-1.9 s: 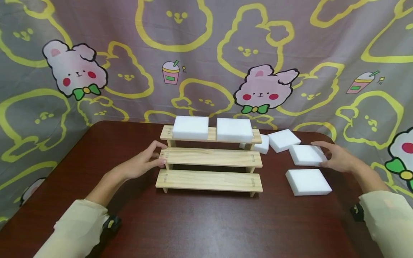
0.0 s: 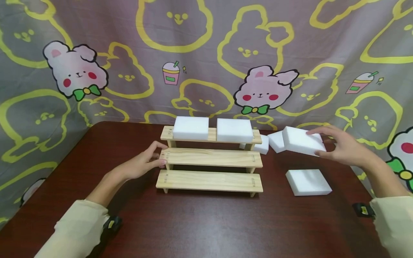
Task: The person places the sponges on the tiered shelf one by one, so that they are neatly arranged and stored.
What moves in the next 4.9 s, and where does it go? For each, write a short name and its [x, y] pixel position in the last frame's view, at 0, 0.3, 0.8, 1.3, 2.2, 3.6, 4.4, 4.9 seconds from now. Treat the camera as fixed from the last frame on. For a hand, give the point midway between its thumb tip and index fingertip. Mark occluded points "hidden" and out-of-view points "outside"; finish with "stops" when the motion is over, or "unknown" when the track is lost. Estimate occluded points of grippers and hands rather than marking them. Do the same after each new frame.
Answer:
white rectangular sponge: [303, 141] [296, 143] [289, 148] [280, 155] [256, 160] [218, 163] [208, 161] [200, 161]
right hand: [311, 145] [305, 147] [299, 151] [291, 159] [268, 164] [230, 168] [219, 167] [211, 165]

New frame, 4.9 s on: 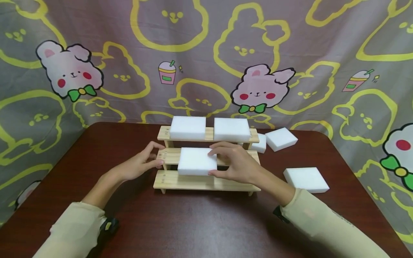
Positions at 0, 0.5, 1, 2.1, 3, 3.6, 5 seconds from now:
white rectangular sponge: [197, 161] [191, 160] [187, 158] [187, 158] [187, 155] stops
right hand: [209, 165] [203, 164] [198, 161] [200, 161] [200, 161] [199, 159] [212, 158]

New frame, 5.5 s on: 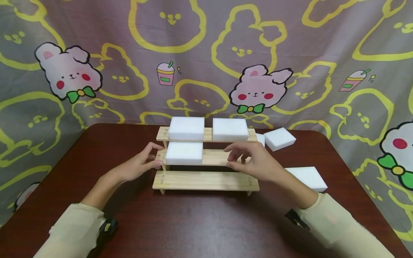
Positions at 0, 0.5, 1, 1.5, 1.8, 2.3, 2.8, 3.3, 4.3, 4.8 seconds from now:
white rectangular sponge: [307, 178] [307, 178] [307, 178] [307, 178] [304, 180] [299, 177] [287, 171] [287, 171] [284, 163] [283, 157]
right hand: [226, 160] [246, 163] [268, 162] [286, 164] [293, 167] [289, 167] [284, 160] [298, 171] [295, 165] [295, 161]

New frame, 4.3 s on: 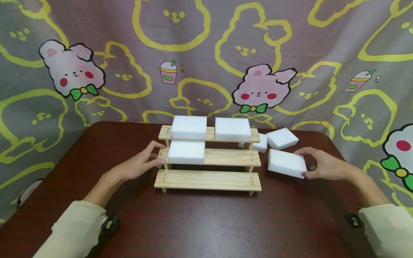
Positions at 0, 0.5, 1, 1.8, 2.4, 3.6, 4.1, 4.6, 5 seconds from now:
white rectangular sponge: [287, 163] [286, 158] [288, 158] [279, 165] [264, 166] [241, 160] [235, 158] stops
right hand: [298, 166] [298, 162] [299, 161] [291, 168] [278, 170] [256, 164] [249, 162] stops

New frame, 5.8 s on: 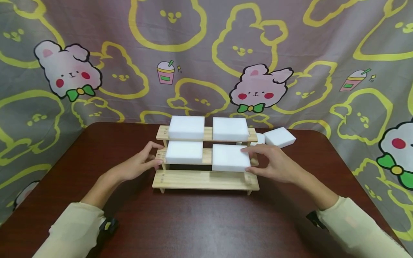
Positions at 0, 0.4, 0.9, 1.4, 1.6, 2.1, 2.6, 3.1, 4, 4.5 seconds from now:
right hand: [245, 162] [245, 162] [244, 161] [245, 159] [244, 159] [244, 158] [244, 158] [244, 158] [265, 148] [267, 147]

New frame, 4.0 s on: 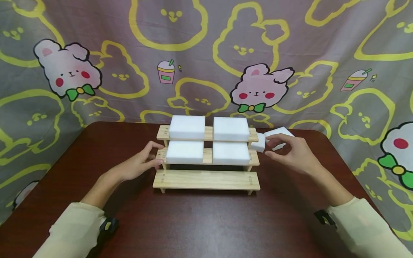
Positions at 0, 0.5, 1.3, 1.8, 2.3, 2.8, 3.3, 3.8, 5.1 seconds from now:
white rectangular sponge: [257, 143] [257, 143] [257, 144] [260, 146] [263, 151] [265, 152] [266, 152] [272, 151] [282, 146]
right hand: [266, 148] [268, 147] [260, 144] [264, 147] [268, 151] [268, 153] [270, 155] [276, 153] [291, 146]

